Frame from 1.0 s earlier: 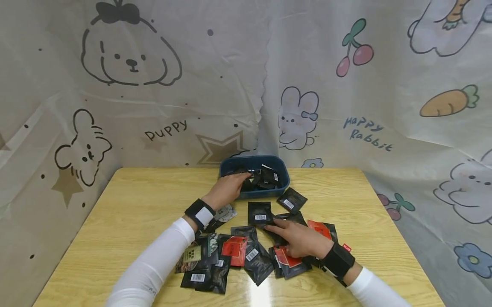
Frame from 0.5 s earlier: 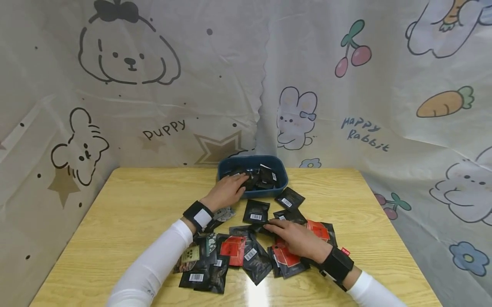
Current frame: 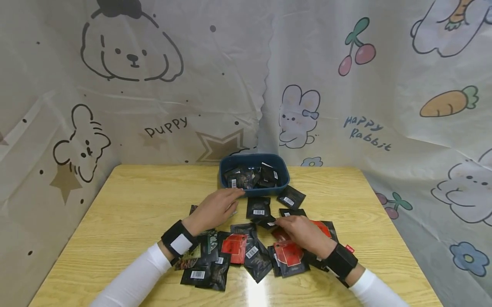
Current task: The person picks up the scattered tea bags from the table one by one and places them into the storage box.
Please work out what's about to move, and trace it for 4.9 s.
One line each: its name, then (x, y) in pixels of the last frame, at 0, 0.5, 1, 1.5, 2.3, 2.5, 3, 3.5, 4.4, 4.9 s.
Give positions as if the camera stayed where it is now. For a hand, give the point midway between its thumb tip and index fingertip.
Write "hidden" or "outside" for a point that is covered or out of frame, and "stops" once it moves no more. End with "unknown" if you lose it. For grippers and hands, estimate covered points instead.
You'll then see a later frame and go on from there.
black tea bag: (267, 223) (282, 203) (268, 167) (263, 171) (270, 173) (270, 173) (270, 173) (270, 173) (270, 173) hidden
red tea bag: (234, 247) (238, 250) (239, 253) (235, 254) (242, 194) (249, 181) (251, 172) (249, 175) stops
yellow-label tea bag: hidden (266, 209) (265, 225) (265, 225) (264, 226) (261, 227) (260, 229) (259, 224) (271, 189) (265, 160)
black tea bag: (216, 273) (216, 273) (216, 273) (216, 273) (216, 273) (216, 273) (216, 273) (216, 273) (228, 277) (230, 271)
left hand: (237, 195) (242, 238) (240, 249) (237, 248) (241, 191) (244, 179) (248, 170) (247, 185) (226, 279) (228, 267)
right hand: (271, 223) (281, 204) (268, 169) (251, 163) (259, 211) (253, 231) (256, 233) (253, 226) (262, 192) (258, 162)

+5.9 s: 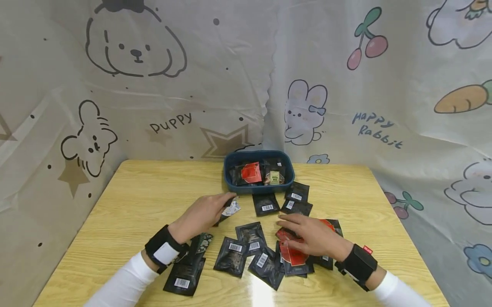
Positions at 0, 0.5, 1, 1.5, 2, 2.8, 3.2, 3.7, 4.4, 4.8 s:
black tea bag: (228, 203) (247, 169) (245, 170) (240, 175) (240, 175) (240, 175) (240, 175) (240, 175) hidden hidden
red tea bag: (294, 258) (293, 259) (290, 253) (286, 242) (291, 220) (283, 153) (270, 155) (269, 168) (275, 173) (275, 173)
black tea bag: (231, 257) (231, 257) (231, 257) (231, 257) (238, 260) (239, 252) (240, 253) (239, 233) (245, 171) (249, 170)
left hand: (228, 199) (245, 169) (254, 169) (251, 189) (241, 257) (240, 254) (236, 253) (232, 237) (237, 175) (248, 167)
right hand: (275, 231) (281, 258) (280, 252) (281, 246) (286, 219) (278, 157) (264, 157) (260, 173) (278, 231) (277, 242)

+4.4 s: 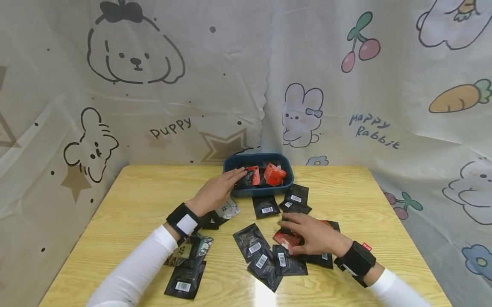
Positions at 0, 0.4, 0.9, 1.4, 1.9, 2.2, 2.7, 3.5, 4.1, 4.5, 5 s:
red tea bag: (296, 226) (296, 226) (296, 226) (296, 226) (292, 226) (292, 227) (284, 220) (273, 172) (269, 171) (275, 176) (275, 176)
white patterned tea bag: (227, 210) (227, 210) (227, 210) (227, 210) (229, 211) (230, 212) (229, 213) (235, 218) (238, 210) (237, 180) (248, 171)
black tea bag: (290, 261) (290, 261) (282, 253) (281, 253) (274, 248) (275, 247) (285, 250) stops
left hand: (235, 178) (247, 170) (248, 174) (224, 202) (224, 214) (224, 215) (224, 214) (229, 220) (228, 214) (230, 185) (241, 166)
right hand: (277, 233) (276, 245) (277, 246) (276, 247) (273, 244) (276, 240) (279, 224) (272, 171) (262, 175) (271, 195) (276, 217)

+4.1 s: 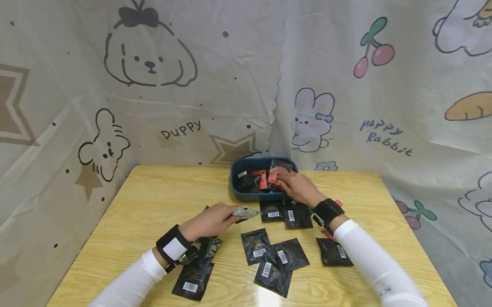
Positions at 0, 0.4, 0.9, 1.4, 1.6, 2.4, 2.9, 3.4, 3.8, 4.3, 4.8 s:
white patterned tea bag: (245, 213) (246, 183) (256, 174) stops
black tea bag: (298, 217) (299, 217) (298, 220) (295, 220) (293, 219) (293, 219) (293, 214) (292, 208) (284, 183) (277, 177) (281, 182)
black tea bag with green label: (191, 282) (191, 282) (191, 282) (191, 282) (191, 282) (202, 271) (232, 247) (234, 243) (234, 234) (237, 232) (250, 191)
yellow-label tea bag: (189, 254) (189, 254) (189, 254) (189, 254) (189, 254) (223, 231) (242, 218) (250, 215) (256, 208) (256, 214) (256, 214)
green patterned tea bag: (210, 248) (210, 248) (210, 248) (210, 248) (210, 248) (225, 244) (249, 232) (250, 231) (252, 225) (273, 233) (273, 233)
left hand: (235, 216) (238, 188) (249, 169) (244, 180) (228, 194) (217, 248) (240, 232) (242, 223) (236, 218) (231, 230) (240, 190)
right hand: (270, 179) (278, 199) (283, 221) (288, 221) (288, 220) (287, 218) (287, 215) (286, 206) (283, 183) (269, 179) (281, 220)

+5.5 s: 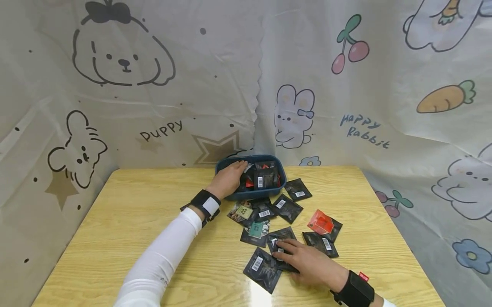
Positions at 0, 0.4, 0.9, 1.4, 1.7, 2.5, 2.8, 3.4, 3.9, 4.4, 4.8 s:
black tea bag: (286, 260) (278, 254) (283, 229) (278, 179) (263, 166) (262, 173) stops
yellow-label tea bag: (242, 212) (242, 212) (242, 212) (245, 218) (247, 223) (240, 221) (238, 193) (242, 166) (238, 171) (233, 169) (233, 169)
black tea bag: (281, 239) (281, 239) (281, 239) (281, 239) (281, 239) (281, 239) (281, 239) (279, 250) (276, 246) (280, 237) (282, 215)
black tea bag: (191, 212) (191, 212) (191, 212) (191, 212) (191, 212) (191, 212) (191, 212) (191, 212) (191, 212) (191, 212) (201, 208)
left hand: (239, 168) (243, 177) (247, 201) (249, 222) (245, 223) (235, 222) (233, 194) (236, 164) (243, 172) (226, 180) (206, 203)
right hand: (274, 259) (275, 251) (284, 231) (277, 183) (265, 169) (252, 178) (265, 196) (271, 252) (271, 247) (278, 237) (281, 215)

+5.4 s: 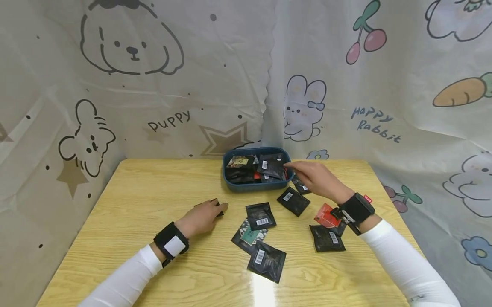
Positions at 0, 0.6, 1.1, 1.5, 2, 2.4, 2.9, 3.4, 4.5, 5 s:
black tea bag: (287, 170) (270, 166) (273, 167) (273, 167) (273, 167) (273, 167) (273, 167) (273, 167) hidden hidden
black tea bag: (215, 207) (224, 213) (236, 194) (246, 175) (245, 162) (243, 162) (243, 162) (243, 162) (243, 162) hidden
black tea bag: (301, 186) (301, 186) (300, 186) (300, 186) (288, 203) (283, 214) (282, 220) (284, 199) (272, 166) (278, 165)
black tea bag: (261, 216) (261, 216) (261, 216) (261, 216) (261, 216) (261, 216) (266, 211) (266, 220) (254, 214) (258, 162)
black tea bag: (293, 201) (293, 201) (293, 201) (291, 204) (283, 223) (279, 239) stops
left hand: (219, 209) (220, 214) (230, 197) (239, 179) (253, 167) (252, 183) (259, 214) (258, 218) (242, 214) (244, 164)
right hand: (282, 167) (259, 165) (278, 172) (288, 200) (280, 215) (279, 219) (280, 220) (282, 200) (263, 168) (284, 190)

